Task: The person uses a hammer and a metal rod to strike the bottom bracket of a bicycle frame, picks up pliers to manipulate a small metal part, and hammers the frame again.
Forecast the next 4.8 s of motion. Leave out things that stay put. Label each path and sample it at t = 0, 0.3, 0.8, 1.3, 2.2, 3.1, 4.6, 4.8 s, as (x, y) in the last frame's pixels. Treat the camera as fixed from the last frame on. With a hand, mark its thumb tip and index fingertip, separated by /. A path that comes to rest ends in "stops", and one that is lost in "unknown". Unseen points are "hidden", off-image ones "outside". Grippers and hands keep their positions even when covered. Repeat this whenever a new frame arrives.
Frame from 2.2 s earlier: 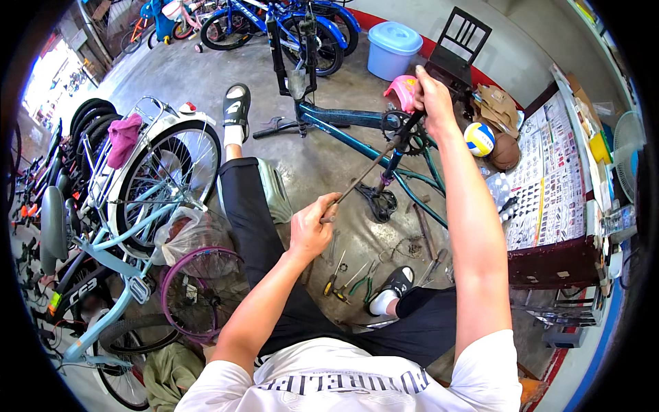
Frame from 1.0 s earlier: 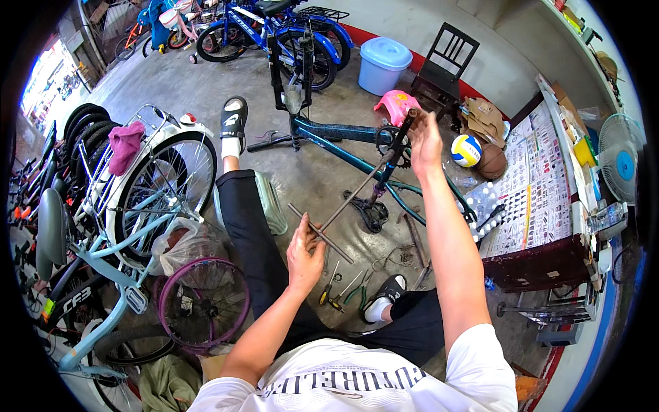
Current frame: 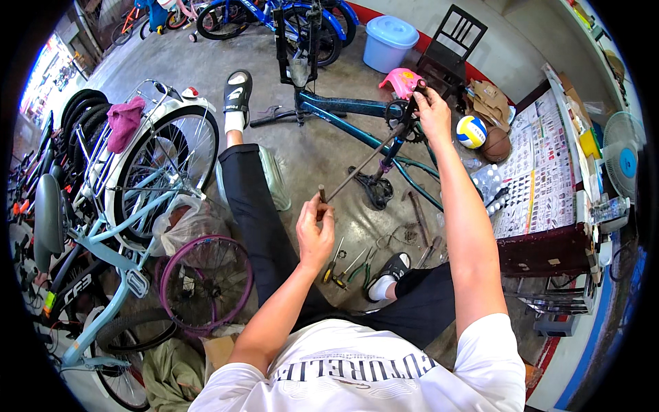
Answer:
T-handle metal socket wrench: (358, 170) (358, 177) (367, 169) (368, 168) (361, 162) (354, 161) (358, 151) (357, 154)
left hand: (329, 207)/(326, 196) (328, 201)/(327, 198) (324, 203)/(333, 205) (330, 218)/(334, 208) (314, 197)/(320, 181) (314, 203)/(313, 183) (302, 185)/(325, 171) (306, 189)/(322, 171)
right hand: (417, 92)/(415, 90) (417, 93)/(414, 91) (413, 131)/(412, 135) (371, 169)/(358, 166) (367, 153)/(355, 155) (362, 149)/(353, 152) (368, 138)/(357, 141) (367, 139)/(357, 141)

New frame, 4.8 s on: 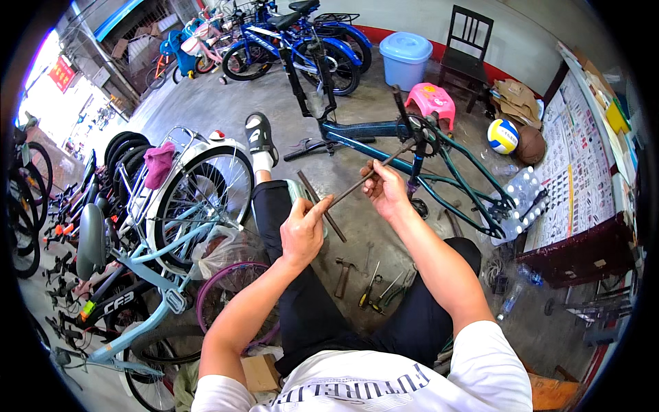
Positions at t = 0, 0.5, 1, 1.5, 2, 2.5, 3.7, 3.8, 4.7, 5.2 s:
T-handle metal socket wrench: (367, 177) (371, 184) (376, 187) (371, 182) (369, 180) (374, 185) (382, 188) (381, 190) (374, 187) (373, 192)
left hand: (318, 215)/(330, 197) (339, 226)/(334, 215) (329, 237)/(316, 217) (347, 238)/(341, 237) (332, 225)/(326, 213) (328, 230)/(328, 232) (351, 241)/(341, 225) (353, 240)/(350, 235) (342, 233)/(342, 225) (335, 241)/(346, 239)
right hand: (377, 161)/(369, 164) (381, 166)/(371, 169) (380, 168)/(381, 178) (382, 168)/(375, 166) (381, 166)/(376, 169) (385, 170)/(377, 173) (382, 164)/(382, 175) (388, 163)/(379, 171) (387, 171)/(377, 171) (383, 178)/(373, 181)

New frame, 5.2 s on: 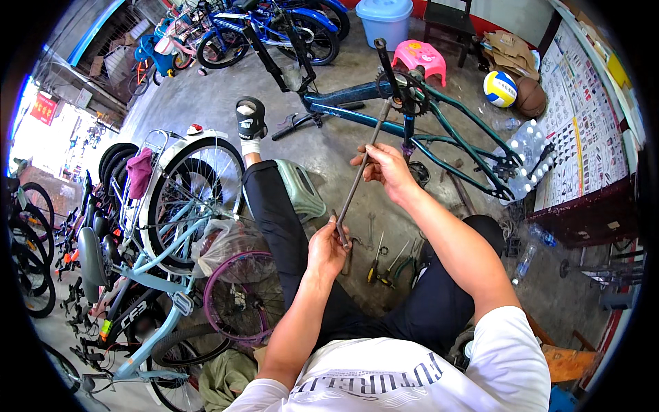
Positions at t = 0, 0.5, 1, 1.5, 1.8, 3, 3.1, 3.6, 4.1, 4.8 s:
T-handle metal socket wrench: (364, 163) (366, 169) (382, 161) (374, 187) (371, 217) (375, 245) (379, 242) (374, 252) stops
claw hammer with wooden handle: (348, 257) (348, 257) (348, 257) (348, 257) (348, 257) (348, 257) (348, 257) (348, 257) (348, 253) (379, 211)
left hand: (330, 220)/(341, 216) (332, 222)/(341, 217) (338, 228)/(345, 225) (373, 228)/(359, 213) (380, 239)/(375, 238) (369, 265)/(363, 267) (372, 266)/(367, 269) (368, 266)/(360, 266) (353, 267)/(340, 267) (385, 230)/(370, 230)
right hand: (371, 146)/(360, 150) (371, 141)/(367, 143) (376, 149)/(377, 145) (367, 180)/(369, 172) (376, 192)/(381, 187) (461, 137)/(465, 132) (468, 145)/(471, 136) (467, 147)/(472, 142) (459, 141)/(465, 137) (450, 139)/(454, 133)

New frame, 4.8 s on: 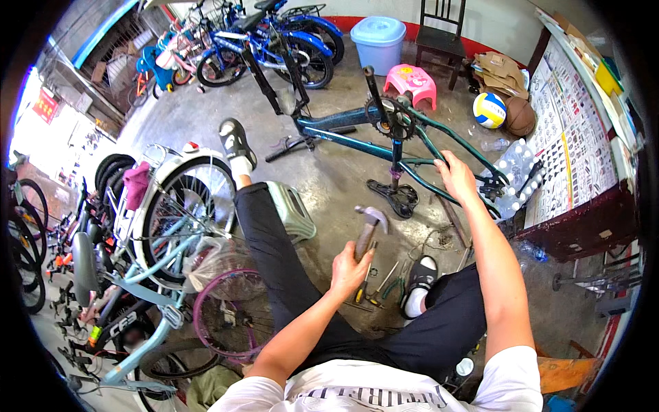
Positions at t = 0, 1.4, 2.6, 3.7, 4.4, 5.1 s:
claw hammer with wooden handle: (367, 233) (421, 163) (399, 163) (414, 175) (374, 147) (326, 131)
teal bicycle frame: (376, 147) (383, 148) (384, 148) (373, 146) (366, 137) (357, 145)
left hand: (372, 251)/(358, 252) (415, 179)/(400, 162) (396, 183)/(386, 164) (401, 197)/(390, 176) (372, 166)/(360, 148) (332, 129)/(335, 134)
right hand: (437, 162)/(441, 156) (438, 160)/(434, 168) (435, 160)/(432, 166) (432, 163)/(434, 174) (433, 160)/(433, 169) (365, 46)/(365, 65)

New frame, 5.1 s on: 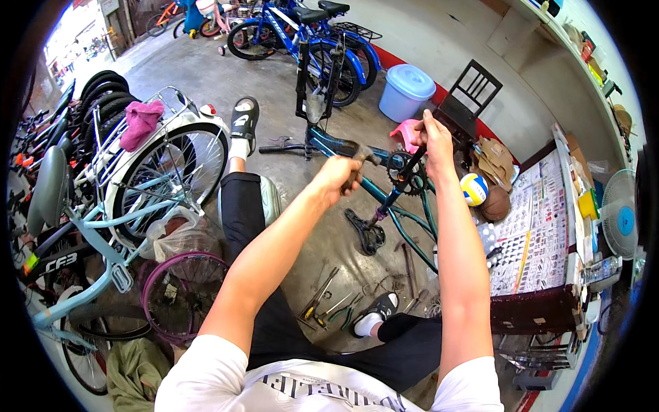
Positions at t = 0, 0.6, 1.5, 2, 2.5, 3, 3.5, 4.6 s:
claw hammer with wooden handle: (352, 162) (320, 142) (364, 156) (373, 165) (367, 148) (350, 132) (325, 121) (373, 176)
left hand: (361, 165)/(360, 169) (326, 147)/(328, 143) (361, 156)/(364, 157) (373, 164)/(376, 168) (366, 153)/(370, 149) (352, 141)/(356, 138) (334, 134)/(334, 124) (373, 177)/(376, 176)
right hand: (426, 113)/(415, 126) (432, 109)/(425, 127) (444, 116)/(436, 136) (450, 125)/(442, 142) (461, 135)/(449, 153) (466, 138)/(455, 156) (470, 145)/(460, 164) (471, 146)/(460, 164)

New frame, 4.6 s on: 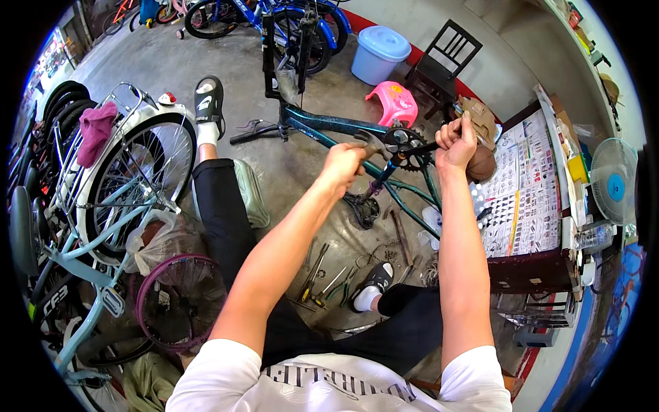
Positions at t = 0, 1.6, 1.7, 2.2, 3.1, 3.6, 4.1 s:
claw hammer with wooden handle: (364, 148) (357, 205) (356, 203) (378, 182) (390, 179) (395, 178) (383, 176)
left hand: (364, 150)/(366, 147) (350, 207)/(358, 207) (348, 204)/(354, 206) (368, 188)/(372, 195) (375, 191)/(379, 196) (382, 187)/(387, 191) (372, 184)/(378, 189)
right hand: (469, 112)/(458, 132) (475, 116)/(465, 134) (473, 114)/(464, 132) (469, 105)/(459, 121) (466, 103)/(457, 119) (467, 103)/(458, 119) (456, 96)/(449, 111)

